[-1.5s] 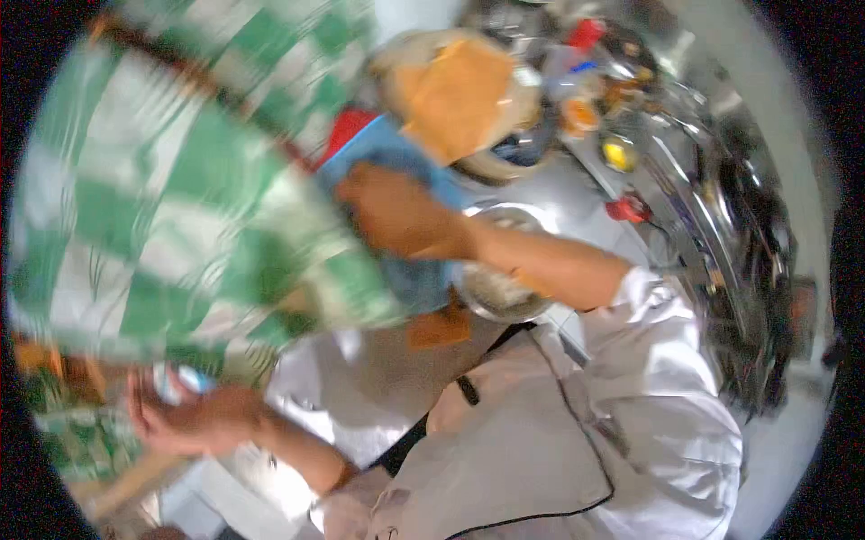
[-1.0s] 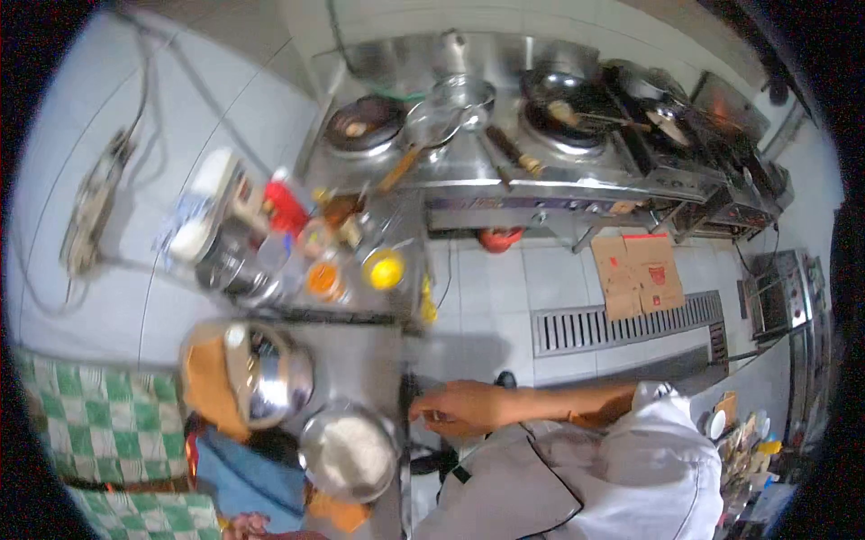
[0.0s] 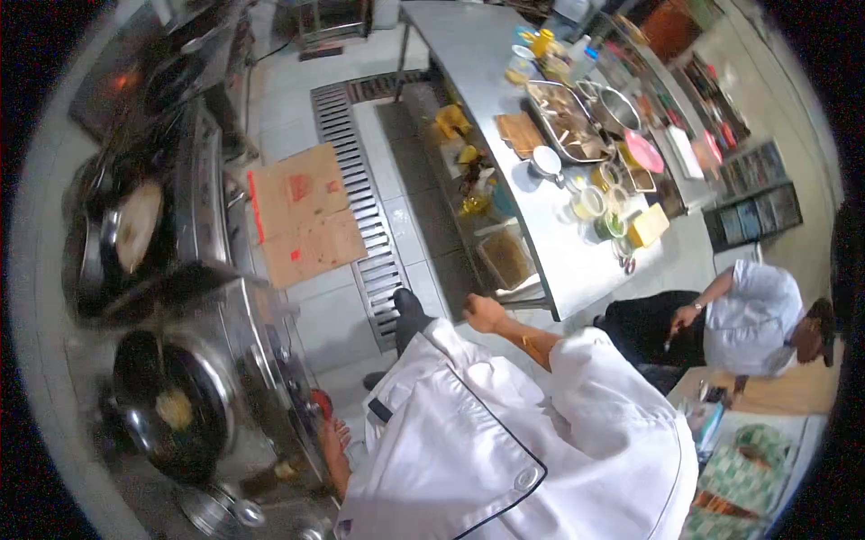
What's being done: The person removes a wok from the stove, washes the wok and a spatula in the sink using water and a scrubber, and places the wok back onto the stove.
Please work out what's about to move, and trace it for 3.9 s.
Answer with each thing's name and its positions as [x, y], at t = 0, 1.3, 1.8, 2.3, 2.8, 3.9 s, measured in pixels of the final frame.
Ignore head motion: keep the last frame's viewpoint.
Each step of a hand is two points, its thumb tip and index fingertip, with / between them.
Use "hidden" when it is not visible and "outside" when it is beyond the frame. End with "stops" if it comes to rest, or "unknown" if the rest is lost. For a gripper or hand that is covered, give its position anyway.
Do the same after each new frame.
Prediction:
brown folded cloth: [518, 132] [317, 243] [277, 364] [254, 385] [263, 388] [250, 399]
left hand: [328, 416]/[334, 415] [282, 254]/[274, 258] [239, 442]/[231, 437] [213, 458]/[194, 469] [188, 419]/[184, 415] [231, 442]/[219, 443]
right hand: [465, 308]/[469, 300] [291, 248]/[274, 239] [218, 394]/[225, 398] [216, 389]/[218, 389] [183, 405]/[164, 415] [167, 370]/[166, 379]

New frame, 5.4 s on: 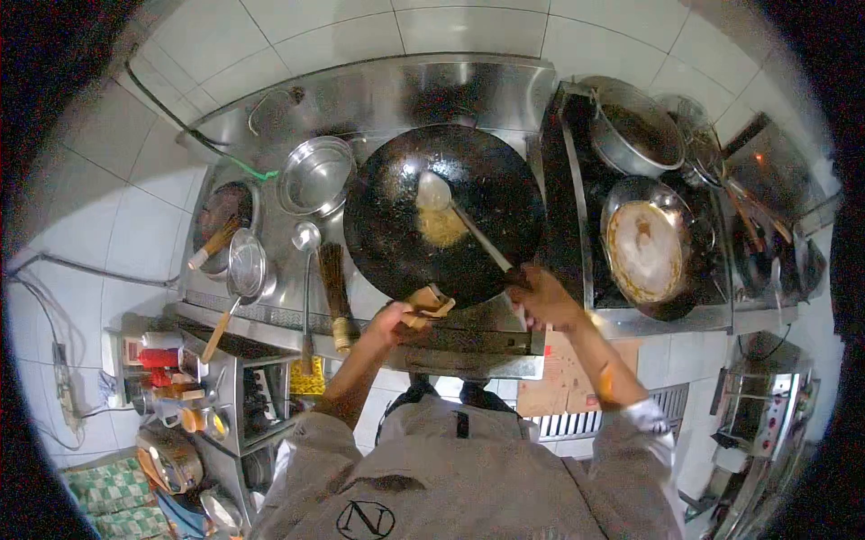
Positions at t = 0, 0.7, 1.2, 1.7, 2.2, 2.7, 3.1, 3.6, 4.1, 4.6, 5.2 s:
large black wok: [443, 216] [424, 238] [405, 362] [576, 468] [670, 478] [735, 443] [761, 435] [772, 441] [755, 477] [731, 501] [717, 510]
long metal spatula with wooden handle: [476, 236] [487, 335] [504, 520] outside [650, 536] [718, 501] [751, 484] [764, 460] [749, 483] [728, 501] [708, 518]
brown folded cloth: [427, 308] [398, 339] [335, 483] outside [645, 505] [743, 447] [776, 435] [790, 425] [777, 455] [759, 482] [747, 495]
left hand: [415, 302]/[425, 302] [380, 333]/[390, 328] [309, 480]/[317, 461] outside [653, 495]/[654, 492] [749, 440]/[747, 439] [781, 428]/[781, 426] [794, 419]/[791, 422] [780, 453]/[776, 455] [761, 483]/[758, 484] [747, 499]/[744, 499]
right hand: [511, 289]/[514, 288] [466, 428]/[473, 423] outside outside outside [724, 531]/[721, 530] [753, 511]/[749, 510] [771, 476]/[766, 480] [763, 489]/[757, 492] [744, 506]/[739, 507] [730, 518]/[724, 518]

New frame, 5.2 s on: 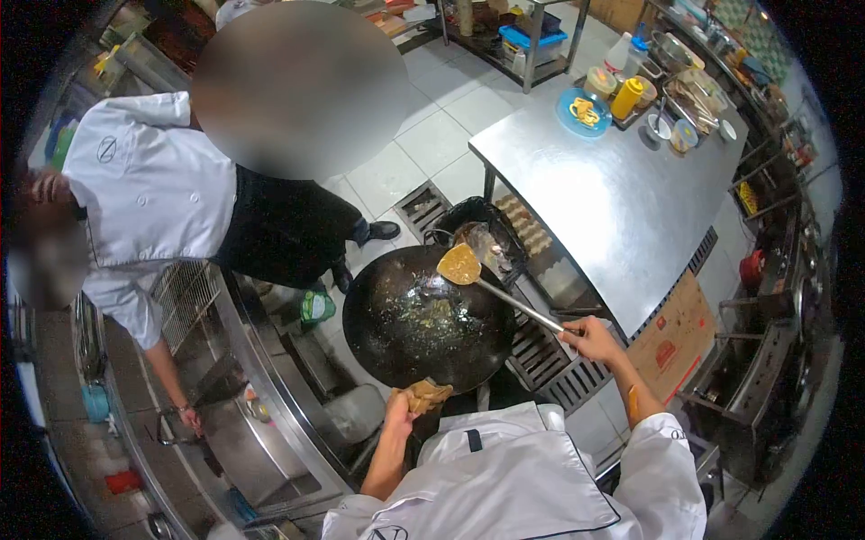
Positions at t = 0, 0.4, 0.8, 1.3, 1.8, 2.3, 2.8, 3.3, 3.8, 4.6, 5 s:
large black wok: [428, 321] [417, 333] [416, 332] [446, 298] [441, 286] [431, 310] [413, 333] [426, 305] [427, 296] [411, 304] [409, 306]
long metal spatula with wooden handle: [514, 302] [511, 288] [510, 279] [545, 267] [464, 275] [527, 275] [522, 277] [536, 287] [449, 272] [512, 281] [420, 283]
brown folded cloth: [427, 397] [417, 406] [418, 403] [432, 380] [423, 371] [421, 385] [409, 406] [411, 387] [415, 392] [400, 403] [402, 405]
left hand: [413, 389]/[417, 384] [400, 399]/[405, 394] [399, 394]/[408, 390] [415, 369]/[418, 365] [405, 365]/[408, 362] [403, 376]/[408, 371] [392, 397]/[394, 391] [391, 381]/[392, 378] [397, 388]/[402, 386] [381, 403]/[386, 403] [383, 404]/[389, 401]
right hand: [561, 333]/[563, 326] [548, 301]/[541, 312] [552, 294]/[550, 299] [593, 253]/[589, 248] [534, 279]/[523, 269] [576, 301]/[569, 292] [562, 294]/[557, 294] [586, 264]/[580, 256] [519, 283]/[507, 270] [581, 256]/[566, 250] [510, 271]/[494, 262]

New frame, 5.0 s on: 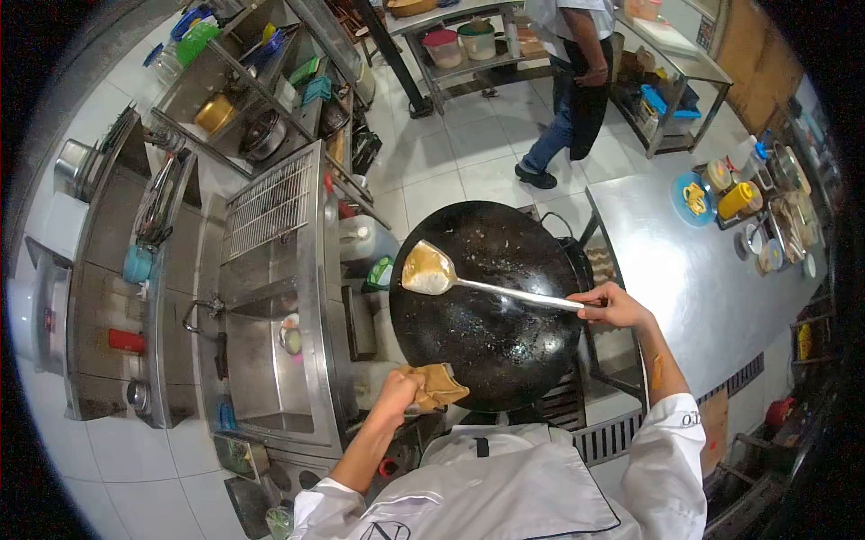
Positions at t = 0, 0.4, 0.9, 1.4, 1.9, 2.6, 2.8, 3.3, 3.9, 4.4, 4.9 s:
large black wok: [485, 305] [475, 316] [433, 342] [411, 337] [275, 361] [280, 368] [284, 366] [282, 366] [296, 362] [310, 361] [305, 363]
long metal spatula with wooden handle: [500, 290] [558, 311] [571, 324] [589, 313] [361, 223] [259, 358] [267, 351] [270, 346] [264, 339] stops
brown folded cloth: [438, 386] [445, 384] [408, 407] [381, 422] [279, 444] [286, 398] [288, 388] [282, 373] [299, 378] [316, 382] [297, 407]
left hand: [422, 378]/[428, 378] [431, 373]/[436, 369] [393, 395]/[400, 393] [354, 423]/[358, 415] [270, 455]/[269, 451] [277, 404]/[280, 404] [279, 395]/[283, 395] [279, 386]/[281, 382] [294, 389]/[296, 384] [310, 395]/[316, 392] [297, 401]/[304, 403]
right hand: [582, 312]/[572, 300] [622, 354]/[619, 337] [595, 360]/[592, 376] [605, 341]/[609, 351] [429, 245]/[433, 242] [259, 340]/[254, 333] [265, 341]/[261, 334] [269, 335]/[271, 332] [224, 311]/[230, 311] [204, 324]/[208, 334] [216, 337]/[220, 342]

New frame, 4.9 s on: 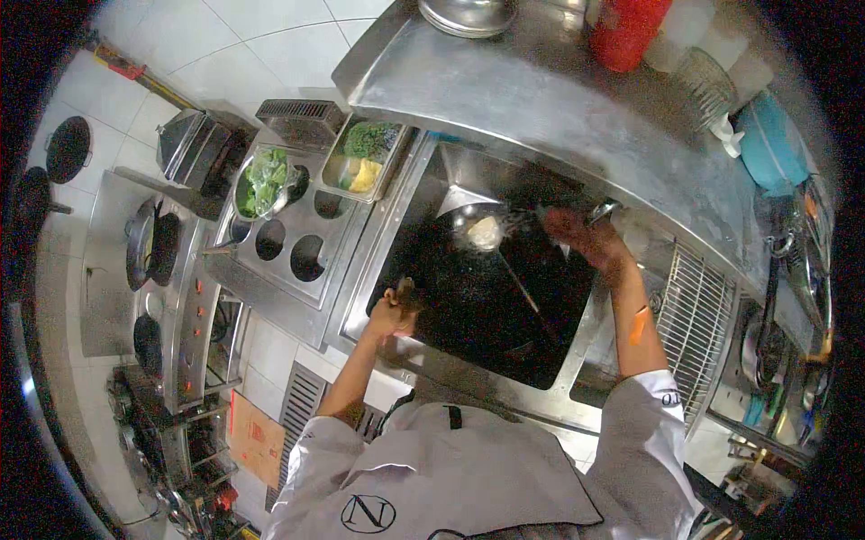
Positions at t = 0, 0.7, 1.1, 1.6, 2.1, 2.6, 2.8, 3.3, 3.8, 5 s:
brown folded cloth: [404, 302] [319, 300] stops
steel wool scrubber: [389, 138] [389, 138] [389, 138] [389, 138] [389, 138] [379, 121] [374, 115] [304, 102] [439, 259] [487, 315]
green mesh scouring pad: [366, 140] [366, 140] [366, 140] [366, 140] [366, 140] [366, 140] [371, 125] [343, 105] [375, 135] [375, 135]
left hand: [411, 306]/[408, 309] [310, 301]/[300, 294] [482, 230]/[483, 224] [570, 195]/[584, 199] [518, 207]/[519, 203] [380, 134]/[380, 126] [382, 122]/[378, 117] [294, 105]/[308, 103] [435, 261]/[441, 239] [494, 331]/[489, 333]
right hand: [562, 226]/[554, 215] [575, 222]/[554, 227] [566, 229]/[550, 235] [579, 210]/[570, 203] [549, 239]/[545, 226] [538, 280]/[527, 265] [533, 288]/[523, 273] [471, 252]/[464, 244] [462, 227]/[440, 227] [500, 284]/[502, 278]

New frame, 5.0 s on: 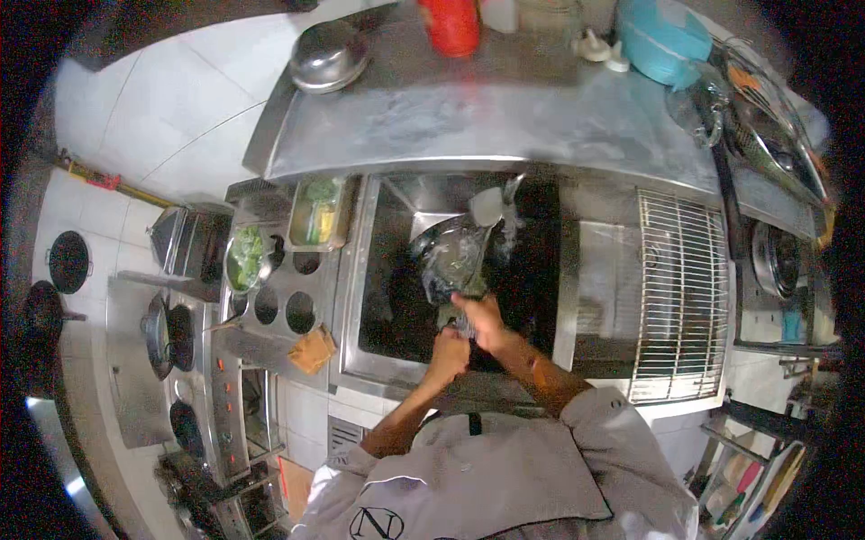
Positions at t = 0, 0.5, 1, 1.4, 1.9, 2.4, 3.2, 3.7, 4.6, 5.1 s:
long metal spatula with wooden handle: [473, 267] [422, 314] [419, 325] [433, 328] [442, 347] [444, 333] [412, 323] [433, 335] [438, 274] [454, 298]
steel wool scrubber: [457, 319] [444, 266] [446, 276] [467, 278] [487, 259] [507, 258] [492, 251] [472, 258] [452, 328] [513, 344]
left hand: [468, 332]/[465, 335] [398, 334]/[399, 359] [396, 343]/[398, 371] [395, 363]/[388, 382] [403, 386]/[390, 399] [416, 371]/[401, 388] [391, 341]/[391, 374] [412, 355]/[406, 389] [430, 317]/[446, 341] [435, 264]/[447, 282]
right hand: [457, 287]/[462, 281] [430, 264]/[434, 261] [430, 275]/[442, 266] [458, 270]/[469, 256] [479, 249]/[485, 246] [511, 227]/[502, 234] [493, 247]/[499, 240] [466, 252]/[476, 244] [437, 296]/[461, 283] [518, 364]/[519, 325]

